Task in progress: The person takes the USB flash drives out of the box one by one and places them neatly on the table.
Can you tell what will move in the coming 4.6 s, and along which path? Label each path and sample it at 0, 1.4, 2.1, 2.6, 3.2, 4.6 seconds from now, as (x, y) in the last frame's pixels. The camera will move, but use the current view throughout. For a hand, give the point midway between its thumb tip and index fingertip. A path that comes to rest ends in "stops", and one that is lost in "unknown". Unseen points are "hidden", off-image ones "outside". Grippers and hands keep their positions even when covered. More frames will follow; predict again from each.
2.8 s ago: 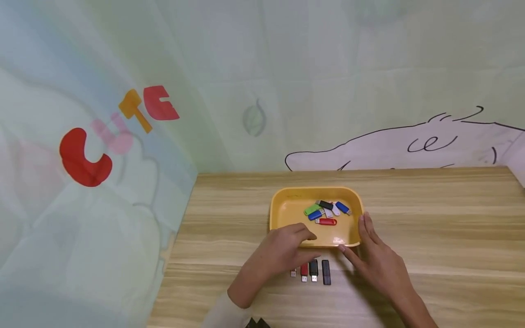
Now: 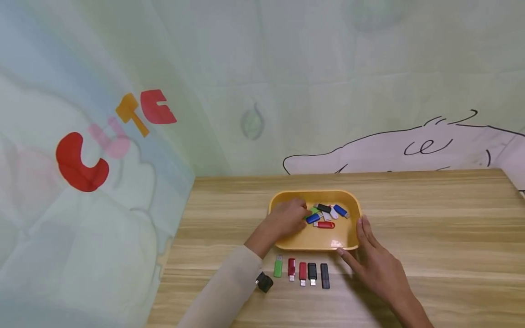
green USB flash drive: (314, 210) (306, 222) (306, 222) (305, 225) (309, 229) (336, 261)
left hand: (298, 218) (298, 223) (298, 224) (297, 226) (302, 228) (330, 260)

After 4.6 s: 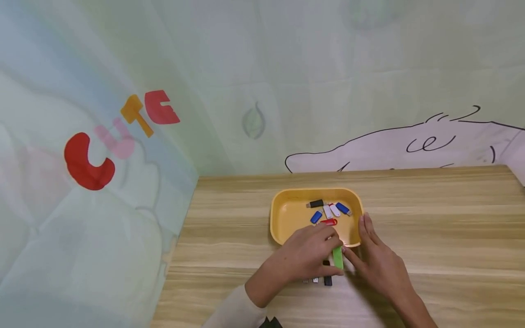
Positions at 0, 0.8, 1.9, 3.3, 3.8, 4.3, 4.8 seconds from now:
green USB flash drive: (337, 258) (339, 271) (342, 278) stops
left hand: (331, 257) (334, 269) (332, 279) (335, 279) (335, 279) (334, 272) (330, 257)

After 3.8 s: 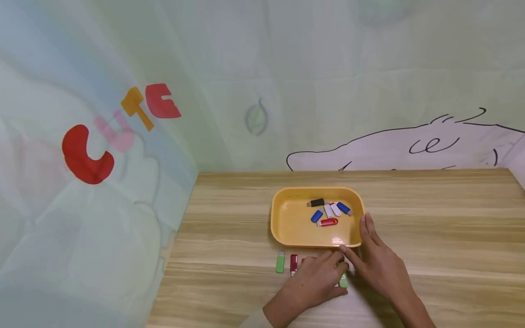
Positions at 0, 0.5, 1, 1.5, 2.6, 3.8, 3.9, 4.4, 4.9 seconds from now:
left hand: (335, 278) (334, 271) (331, 257) (320, 242) (308, 220) (309, 217) stops

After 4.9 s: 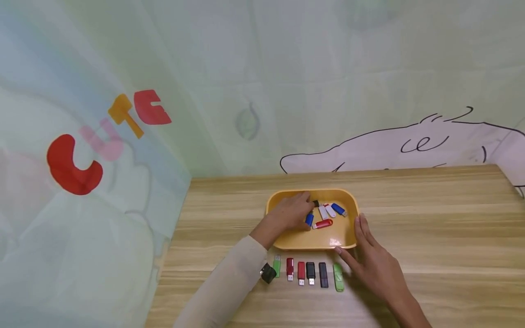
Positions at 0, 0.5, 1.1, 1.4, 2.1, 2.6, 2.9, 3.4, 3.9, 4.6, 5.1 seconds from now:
blue USB flash drive: (309, 219) (309, 219) (306, 225) (305, 227) (301, 234) (297, 241) (293, 247) (286, 258) (282, 267) (275, 280) (274, 289)
left hand: (301, 219) (299, 221) (295, 228) (295, 228) (292, 234) (287, 243) (283, 249) (276, 259) (273, 268) (266, 281) (265, 291)

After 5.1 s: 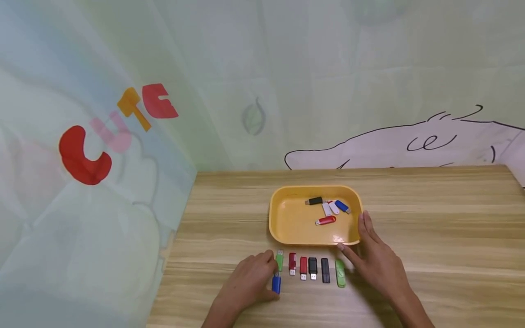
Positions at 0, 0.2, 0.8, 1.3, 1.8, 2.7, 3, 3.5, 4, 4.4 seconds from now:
left hand: (267, 285) (267, 288) (268, 290) (268, 290) (268, 290) (273, 275) (276, 261) (281, 242) (288, 226) (291, 213)

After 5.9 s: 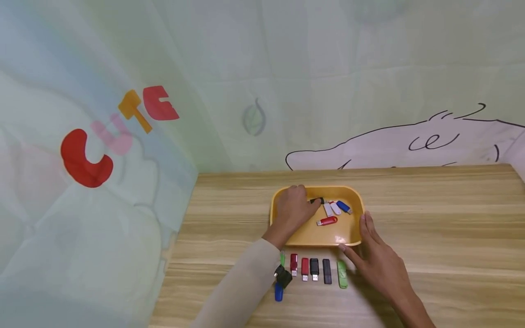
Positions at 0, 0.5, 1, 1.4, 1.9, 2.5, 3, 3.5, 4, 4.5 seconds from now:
black USB flash drive: (317, 200) (318, 201) (320, 200) (319, 201) (319, 206) (316, 209) (312, 212) (309, 215) (308, 220) (307, 225)
left hand: (301, 201) (309, 206) (310, 203) (309, 205) (308, 209) (306, 209) (305, 212) (302, 215) (301, 220) (299, 224)

